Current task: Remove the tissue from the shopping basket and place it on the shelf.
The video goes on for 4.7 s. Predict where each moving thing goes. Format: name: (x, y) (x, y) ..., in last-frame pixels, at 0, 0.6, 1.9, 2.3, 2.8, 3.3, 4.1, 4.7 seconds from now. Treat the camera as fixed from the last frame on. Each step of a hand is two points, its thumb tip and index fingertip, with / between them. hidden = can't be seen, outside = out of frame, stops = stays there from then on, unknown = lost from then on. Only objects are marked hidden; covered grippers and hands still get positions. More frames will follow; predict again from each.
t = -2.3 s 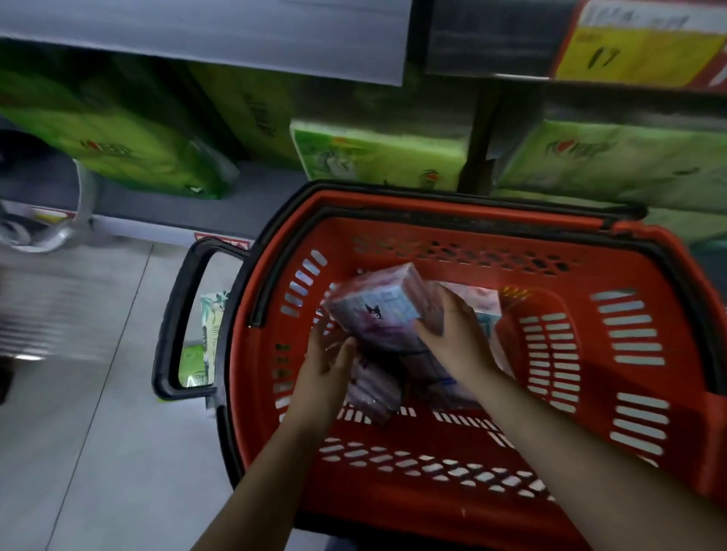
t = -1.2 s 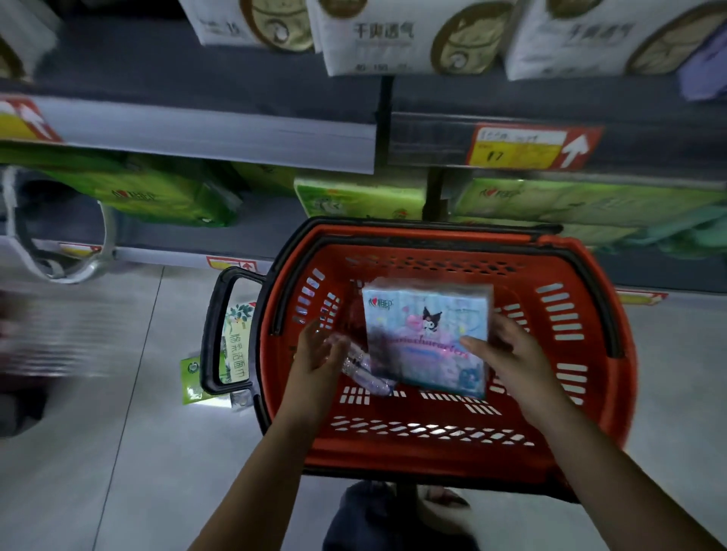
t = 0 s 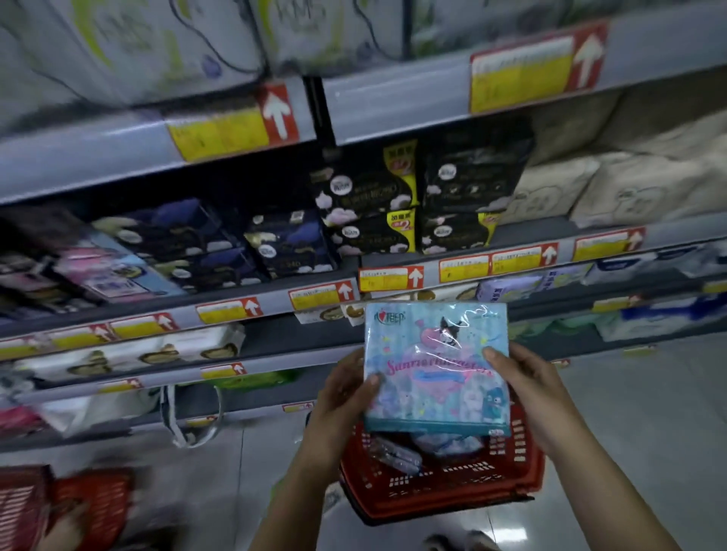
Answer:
blue Sanrio tissue pack: (436, 367) (502, 364) hidden hidden hidden hidden hidden hidden
right hand: (489, 356)/(474, 343) (634, 316)/(595, 310) unknown

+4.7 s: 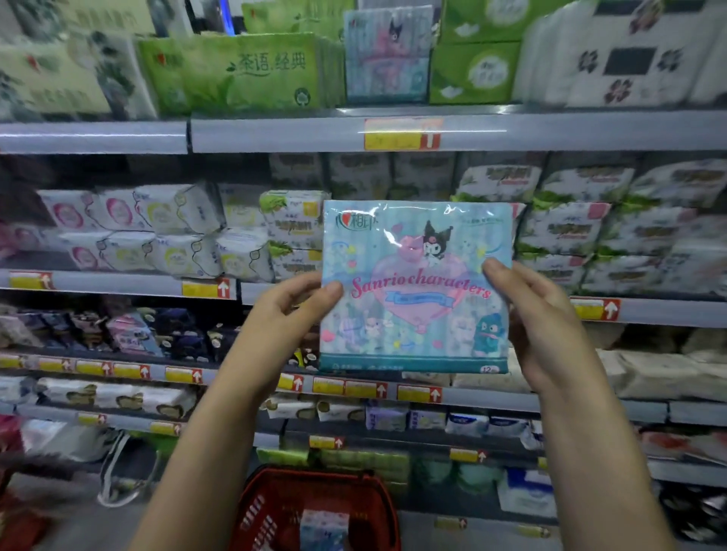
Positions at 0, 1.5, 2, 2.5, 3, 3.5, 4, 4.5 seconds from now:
blue Sanrio tissue pack: (416, 287) (425, 130) (416, 0) outside outside outside (385, 36) (385, 56)
left hand: (342, 283)/(350, 286) (365, 119)/(370, 122) (367, 2)/(363, 6) outside outside outside (351, 13)/(349, 19) (355, 30)/(349, 36)
right hand: (483, 267)/(469, 269) (493, 97)/(481, 103) outside outside outside outside (416, 15)/(430, 5) (415, 39)/(434, 35)

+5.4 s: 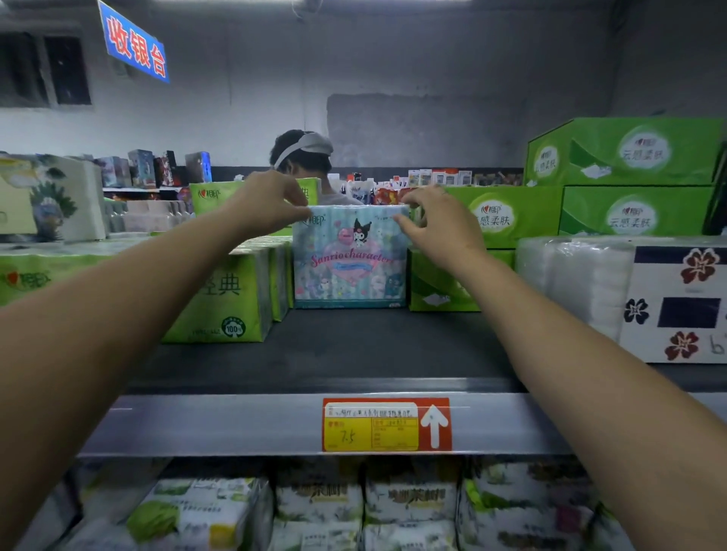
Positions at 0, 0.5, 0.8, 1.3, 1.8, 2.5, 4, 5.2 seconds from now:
left hand: (314, 208)/(306, 204) (314, 209)/(305, 187) (243, 272)/(225, 243) (151, 478)/(125, 379) outside unknown
right hand: (394, 212)/(401, 198) (398, 199)/(405, 189) (463, 256)/(468, 232) (471, 486)/(485, 407) outside unknown

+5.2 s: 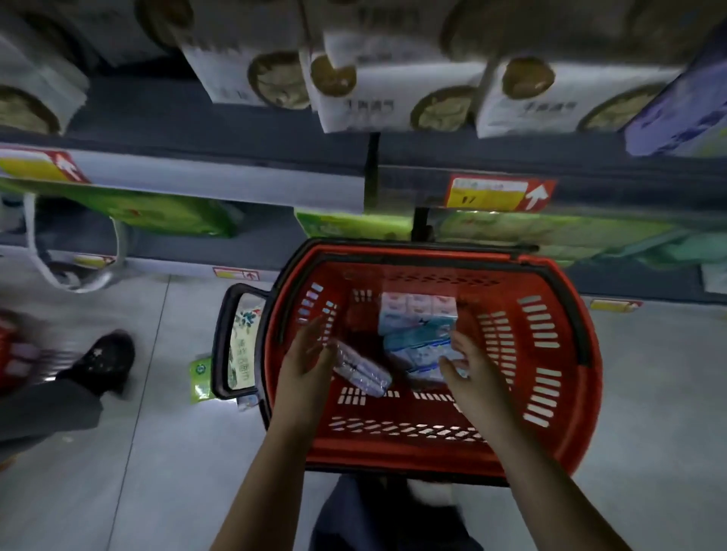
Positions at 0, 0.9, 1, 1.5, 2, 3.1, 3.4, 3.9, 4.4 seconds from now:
blue Sanrio tissue pack: (361, 368) (349, 360) (347, 360) (380, 357) (429, 338) (648, 455) hidden hidden hidden
left hand: (338, 343)/(329, 316) (321, 358)/(316, 335) (317, 363)/(315, 340) (347, 345)/(344, 318) (392, 331)/(357, 303) (514, 402)/(504, 371) unknown
right hand: (438, 355)/(446, 326) (358, 381)/(370, 345) (359, 378)/(367, 348) (386, 381)/(392, 358) (463, 374)/(450, 337) outside/(598, 419) unknown

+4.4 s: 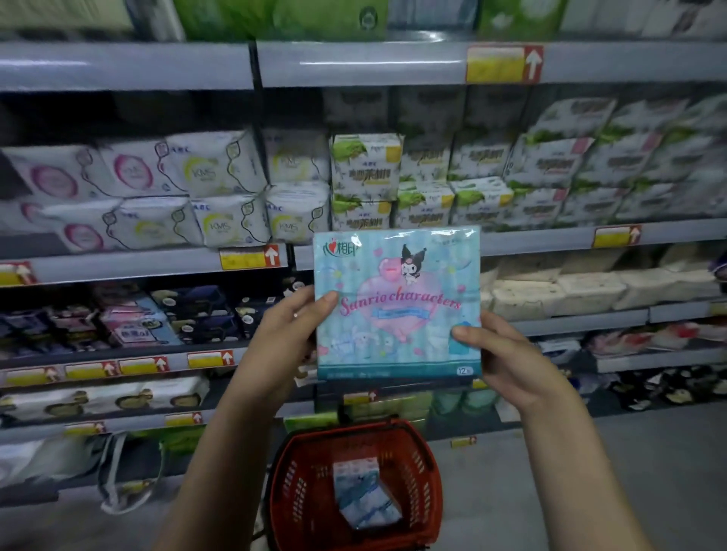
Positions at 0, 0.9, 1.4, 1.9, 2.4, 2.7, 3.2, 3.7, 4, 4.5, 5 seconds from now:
blue Sanrio tissue pack: (398, 304) (394, 287) (400, 270) (488, 205) (507, 162) (505, 118) outside outside outside outside outside
left hand: (336, 298)/(348, 290) (324, 276)/(338, 273) (335, 257)/(346, 255) (455, 188)/(448, 189) (495, 131)/(467, 129) (505, 73)/(469, 77) outside outside outside outside outside
right hand: (466, 346)/(433, 316) (453, 332)/(433, 292) (463, 297)/(437, 267) (585, 210)/(534, 198) (617, 154)/(567, 146) (603, 111)/(558, 105) outside outside outside outside outside

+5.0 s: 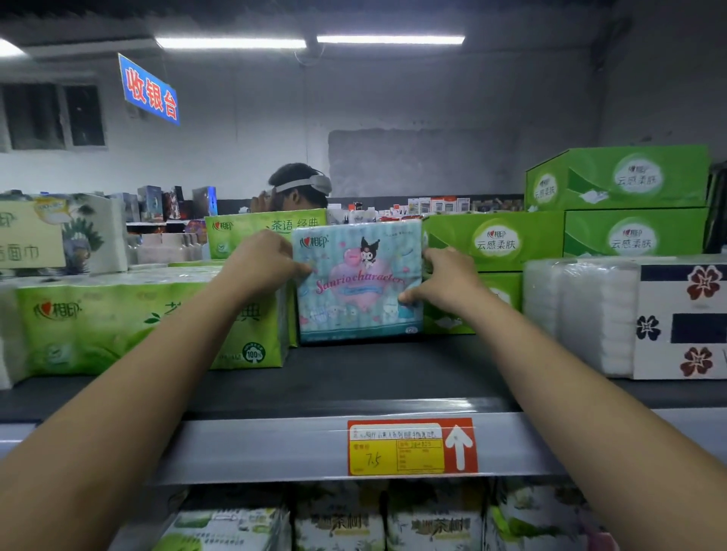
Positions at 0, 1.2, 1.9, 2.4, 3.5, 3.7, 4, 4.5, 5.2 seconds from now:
left hand: (316, 266)/(301, 274) (317, 266)/(310, 226) (303, 274)/(292, 217) (258, 359)/(220, 260) outside outside unknown
right hand: (394, 300)/(408, 264) (385, 280)/(415, 208) (411, 248)/(416, 222) (397, 262)/(410, 202) outside outside outside outside outside

